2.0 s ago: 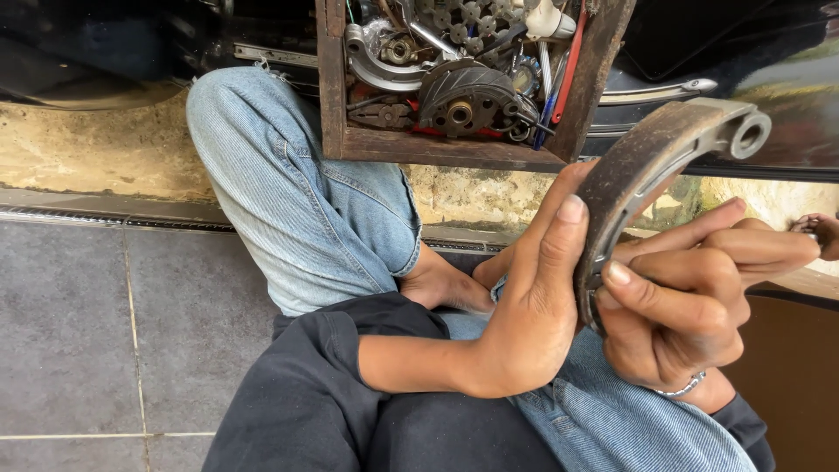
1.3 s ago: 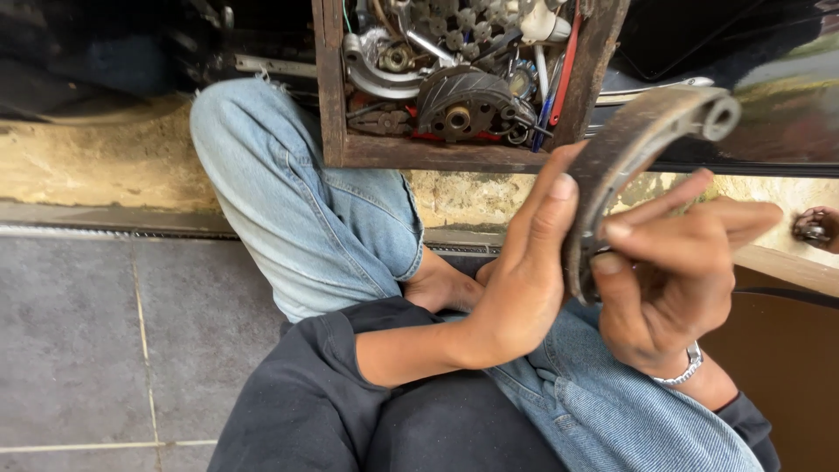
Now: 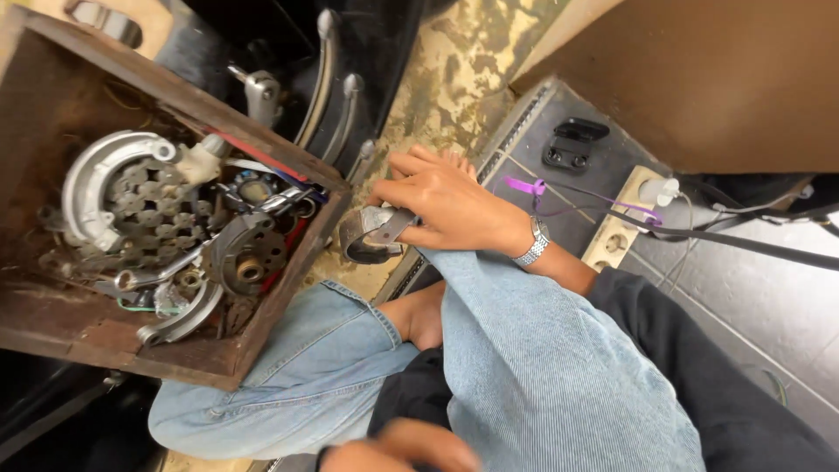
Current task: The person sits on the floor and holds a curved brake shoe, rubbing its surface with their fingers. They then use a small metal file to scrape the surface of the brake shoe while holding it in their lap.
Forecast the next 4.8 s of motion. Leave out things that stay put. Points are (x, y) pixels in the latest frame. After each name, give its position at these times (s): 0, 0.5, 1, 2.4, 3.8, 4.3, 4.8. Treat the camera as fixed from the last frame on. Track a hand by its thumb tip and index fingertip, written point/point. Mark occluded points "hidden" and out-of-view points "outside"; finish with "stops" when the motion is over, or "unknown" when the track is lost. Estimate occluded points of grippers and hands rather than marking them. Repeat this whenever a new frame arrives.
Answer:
curved metal brake shoe: (361, 236) (370, 229) (372, 234) (377, 173) (377, 183) (377, 189) (373, 197)
small flat metal file: (391, 228) (397, 230) (397, 235) (455, 204) (439, 212) (440, 215) (434, 220)
purple charging cable: (577, 203) (577, 203) (577, 203) (577, 203) (610, 206) (660, 184) (663, 184)
right hand: (400, 224)/(379, 204) (413, 226)/(386, 204) (406, 238)/(386, 211) (450, 207)/(444, 188) (536, 177)/(559, 150) (581, 191)/(594, 176) (588, 188)/(597, 177)

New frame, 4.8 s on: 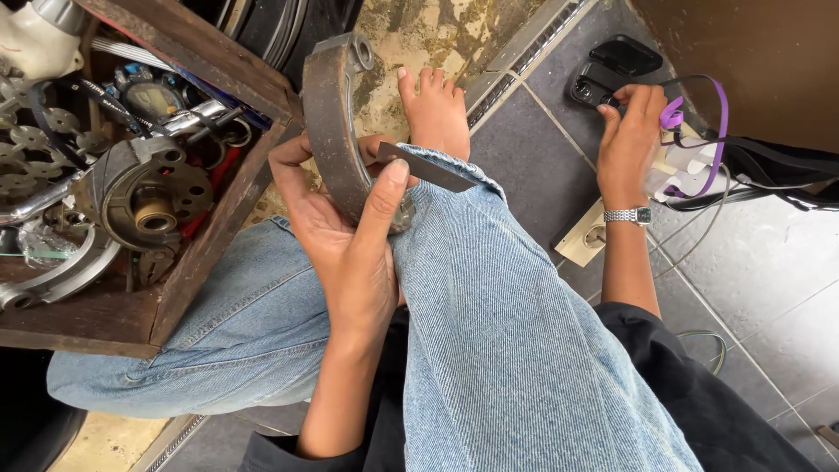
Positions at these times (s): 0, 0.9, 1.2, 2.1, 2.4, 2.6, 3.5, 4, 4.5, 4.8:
curved metal brake shoe: (333, 131) (329, 130) (329, 131) (326, 135) (315, 111) (293, 103) (275, 141) (274, 148) stops
small flat metal file: (427, 168) (420, 169) (418, 168) (416, 171) (413, 152) (405, 143) (374, 148) (368, 150) stops
purple charging cable: (716, 111) (716, 117) (720, 118) (721, 118) (596, 117) stops
left hand: (404, 177)/(329, 142) (393, 175)/(330, 140) (391, 173)/(329, 143) (387, 174)/(328, 145) (390, 161)/(317, 134) (388, 154)/(294, 132) (315, 175)/(271, 146) (304, 184)/(268, 151) (291, 184)/(267, 151) (289, 185)/(268, 151)
right hand: (605, 109)/(621, 95) (594, 115)/(618, 94) (599, 114)/(625, 92) (569, 109)/(655, 77) (525, 96)/(547, 57) (438, 139)/(425, 66) (383, 150)/(376, 152) stops

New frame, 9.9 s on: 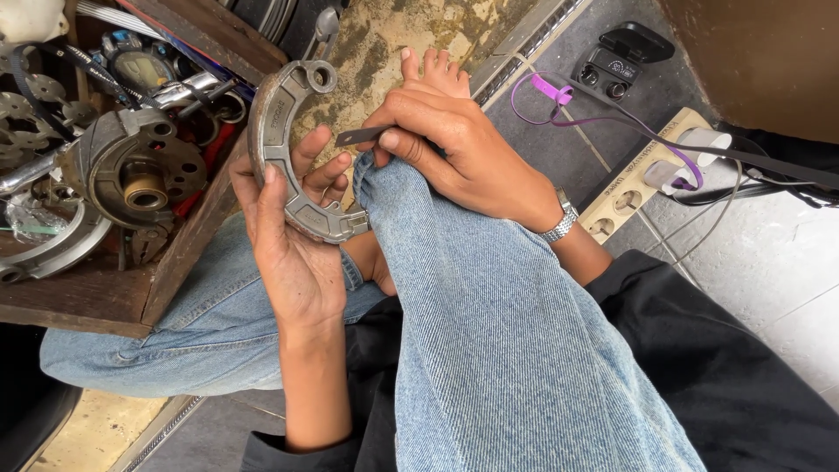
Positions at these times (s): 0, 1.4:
purple charging cable: (603, 118) (687, 176)
right hand: (381, 141)/(369, 140) (661, 96)/(650, 93)

